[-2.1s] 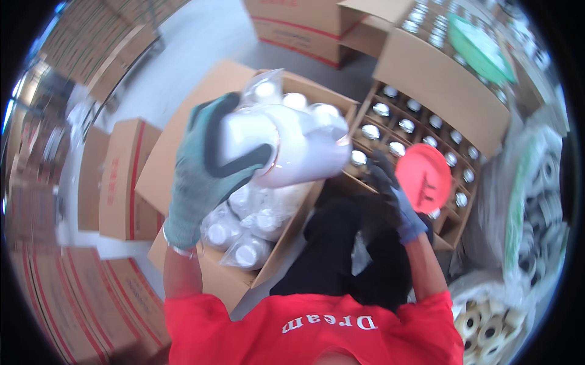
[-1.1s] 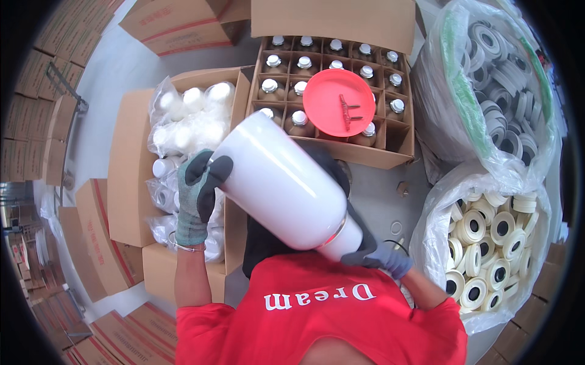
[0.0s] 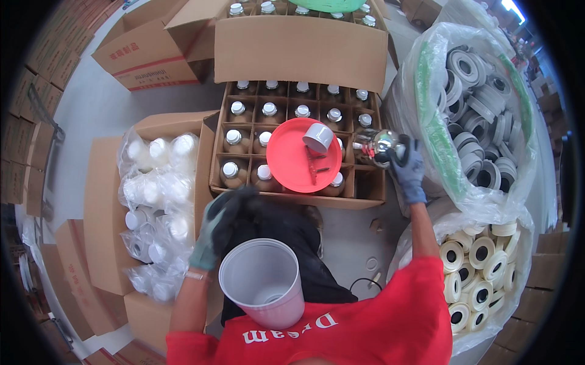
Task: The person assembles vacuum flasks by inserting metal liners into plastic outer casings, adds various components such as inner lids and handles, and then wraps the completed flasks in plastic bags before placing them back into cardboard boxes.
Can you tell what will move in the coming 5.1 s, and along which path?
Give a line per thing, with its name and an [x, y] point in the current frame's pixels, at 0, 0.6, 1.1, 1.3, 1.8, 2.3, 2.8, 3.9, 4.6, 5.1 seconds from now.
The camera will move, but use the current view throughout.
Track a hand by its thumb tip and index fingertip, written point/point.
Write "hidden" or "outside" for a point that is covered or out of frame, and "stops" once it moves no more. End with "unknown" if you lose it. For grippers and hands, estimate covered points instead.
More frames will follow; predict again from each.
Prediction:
white flask casing with handle: [265, 283] [265, 283] [246, 300] [238, 307] [241, 277] [258, 304] [250, 274] [284, 301] stops
silver flask liner: [377, 148] [243, 220] [305, 325] [281, 332] [295, 269] [288, 303] hidden [288, 295] stops
grey round flask base: hidden hidden hidden hidden hidden hidden hidden [363, 179] [257, 198] [280, 267]
left hand: [241, 201]/[252, 191] [204, 209]/[192, 133] [223, 289]/[218, 271] [222, 291]/[224, 271] [242, 283]/[240, 262] [228, 262]/[232, 242] [204, 268]/[209, 233] [279, 229]/[286, 195] [212, 206]/[248, 177] [267, 300]/[281, 258]
right hand: [389, 154]/[402, 139] [321, 230]/[312, 210] [300, 356]/[283, 316] [283, 363]/[254, 350] [264, 318]/[271, 274] [272, 359]/[246, 323] [295, 307]/[305, 281] [380, 217]/[377, 194] [280, 240]/[295, 186] [335, 218]/[321, 214]

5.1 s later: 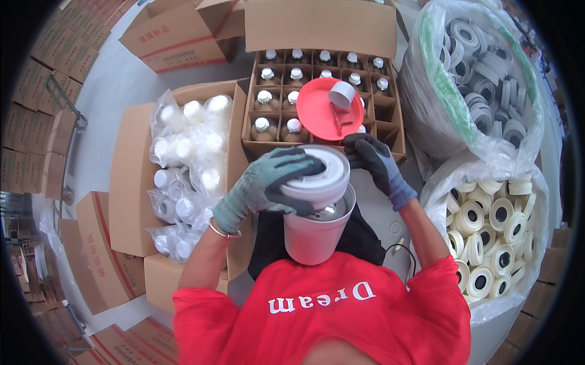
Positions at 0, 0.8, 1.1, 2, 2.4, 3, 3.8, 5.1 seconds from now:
white flask casing with handle: [316, 230] [309, 233] [315, 242] [343, 234] [348, 214] [347, 236] [340, 209] [305, 227]
grey round flask base: [315, 175] [308, 193] [308, 201] [394, 226] [406, 219] [397, 212] [377, 174] [314, 196]
left hand: [301, 215]/[316, 165] [302, 209]/[312, 189] [320, 218]/[315, 194] [323, 222]/[327, 206] [326, 205]/[337, 190] [316, 217]/[319, 211] [306, 217]/[303, 193] [281, 218]/[281, 207]
right hand: [361, 141]/[348, 142] [329, 183]/[320, 166] [311, 188]/[294, 179] [392, 196]/[373, 193] [393, 196]/[383, 185] [402, 223]/[387, 184] [375, 162]/[358, 152] [314, 211]/[288, 194]

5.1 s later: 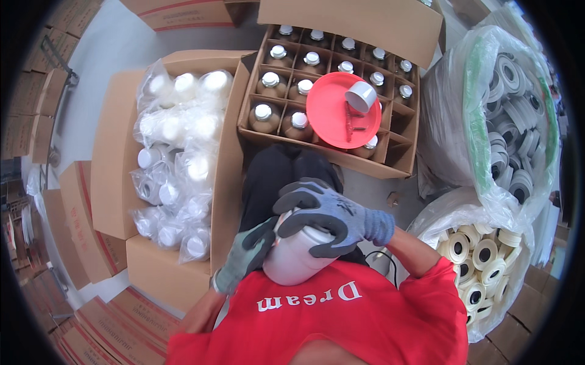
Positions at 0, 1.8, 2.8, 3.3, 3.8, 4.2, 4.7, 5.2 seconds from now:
white flask casing with handle: [297, 255] [300, 231] [294, 243] [294, 243] [294, 243] [294, 243] [294, 243] [250, 254]
white cup cap: [360, 97] [305, 163] [287, 194] [287, 194] [287, 194] [287, 194] [287, 194] [192, 223]
grey round flask base: [313, 226] [292, 283] hidden hidden hidden hidden hidden hidden
clear plastic bag: hidden [155, 215] [157, 196] [125, 169] [255, 120] [261, 130] [277, 208] [231, 249]
clear plastic bag: hidden hidden hidden hidden hidden hidden [317, 121] [277, 140]
left hand: [273, 236]/[273, 219] [281, 264]/[299, 255] [141, 181]/[140, 181] [97, 129]/[112, 102] [226, 117]/[224, 106] [244, 121]/[242, 110] [241, 278]/[246, 264] [215, 266]/[218, 249]
right hand: [313, 257]/[287, 235] [332, 153]/[316, 139] [240, 119]/[237, 118] [171, 103]/[170, 94] [312, 99]/[306, 109] [296, 129]/[303, 112] [332, 263]/[331, 251] [314, 284]/[299, 271]

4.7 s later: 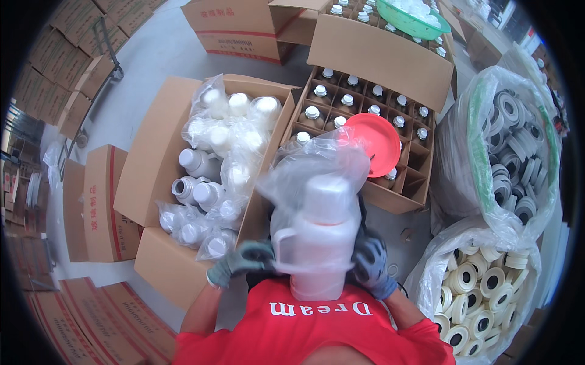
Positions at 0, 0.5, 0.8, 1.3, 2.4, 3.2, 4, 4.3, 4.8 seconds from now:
white flask casing with handle: [320, 251] [279, 248] [204, 238] [183, 198] [211, 167] stops
white cup cap: [327, 198] [235, 206] [157, 266] [145, 207] hidden hidden hidden hidden hidden
grey round flask base: hidden hidden [229, 209] [209, 177] hidden hidden hidden hidden hidden
clear plastic bag: [313, 205] [265, 238] [196, 243] [177, 201] [211, 167] stops
clear plastic bag: [347, 151] [311, 161] stops
white flask casing with handle: [201, 165] [201, 165] [201, 165] [201, 165] [201, 165] [212, 141] [326, 239] [331, 224] [330, 212]
white cup cap: [189, 159] [189, 159] [189, 159] [189, 159] [189, 159] [243, 101] [381, 151] [375, 149] [375, 149]
silver flask liner: [421, 135] [421, 135] [421, 135] [421, 135] [421, 135] [421, 135] [421, 135] [421, 135] [406, 145]
left hand: [266, 270]/[273, 258] [239, 259]/[245, 245] [198, 275]/[201, 262] [191, 233]/[187, 229] [223, 194]/[217, 189] [176, 165]/[183, 153] [298, 203]/[309, 203] [301, 178]/[312, 198] [300, 160]/[313, 181]
right hand: [351, 270]/[352, 256] [333, 285]/[323, 266] [225, 170]/[216, 159] [240, 193]/[234, 193] [190, 187]/[176, 178] [228, 131]/[224, 108] [375, 160]/[391, 136] [400, 146]/[403, 137] [411, 144]/[421, 131]

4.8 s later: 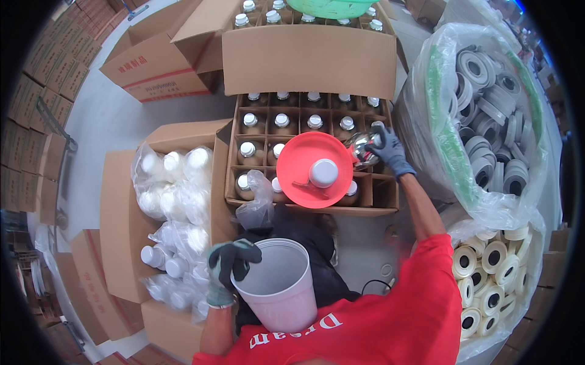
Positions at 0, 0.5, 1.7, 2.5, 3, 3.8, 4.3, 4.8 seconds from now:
white flask casing with handle: [277, 286] [297, 304] [242, 301] [253, 251] [255, 252] [283, 297] [288, 293] [288, 297]
silver flask liner: [364, 149] [309, 155] [269, 280] [284, 227] [343, 248] [281, 284] [282, 271] [280, 275]
grey round flask base: hidden hidden hidden hidden hidden hidden [486, 165] [372, 177]
left hand: [228, 245]/[252, 254] [275, 195]/[231, 139] [245, 286]/[240, 265] [276, 261]/[274, 251] [220, 247]/[228, 240] [277, 278]/[273, 254] [279, 280]/[284, 260] [355, 225]/[355, 174]
right hand: [369, 148]/[378, 129] [397, 170]/[379, 166] [269, 353]/[230, 310] [213, 309]/[186, 251] [293, 307]/[317, 225] [328, 179]/[333, 159] [477, 161]/[496, 156] [365, 210]/[407, 162]

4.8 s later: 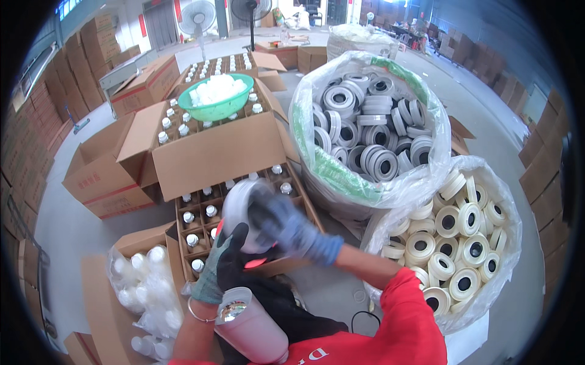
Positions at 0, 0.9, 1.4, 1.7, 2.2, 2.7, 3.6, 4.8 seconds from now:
white flask casing with handle: [250, 328] [250, 328] [250, 328] [250, 328] [256, 338] [263, 340] [267, 313] [283, 361]
grey round flask base: [249, 215] [186, 248] [195, 261] [223, 306] [234, 312] [244, 312] [301, 293] [301, 353]
left hand: [246, 246]/[238, 218] [187, 271]/[178, 242] [198, 287]/[179, 258] [227, 328]/[218, 296] [237, 330]/[229, 306] [224, 318]/[220, 305] [236, 313]/[226, 310] [282, 315]/[289, 312]
right hand: [265, 242]/[262, 196] [202, 258]/[193, 240] [206, 248]/[205, 273] [232, 272]/[225, 272] [235, 304]/[224, 297] [236, 305]/[220, 301] [297, 294]/[288, 265] outside

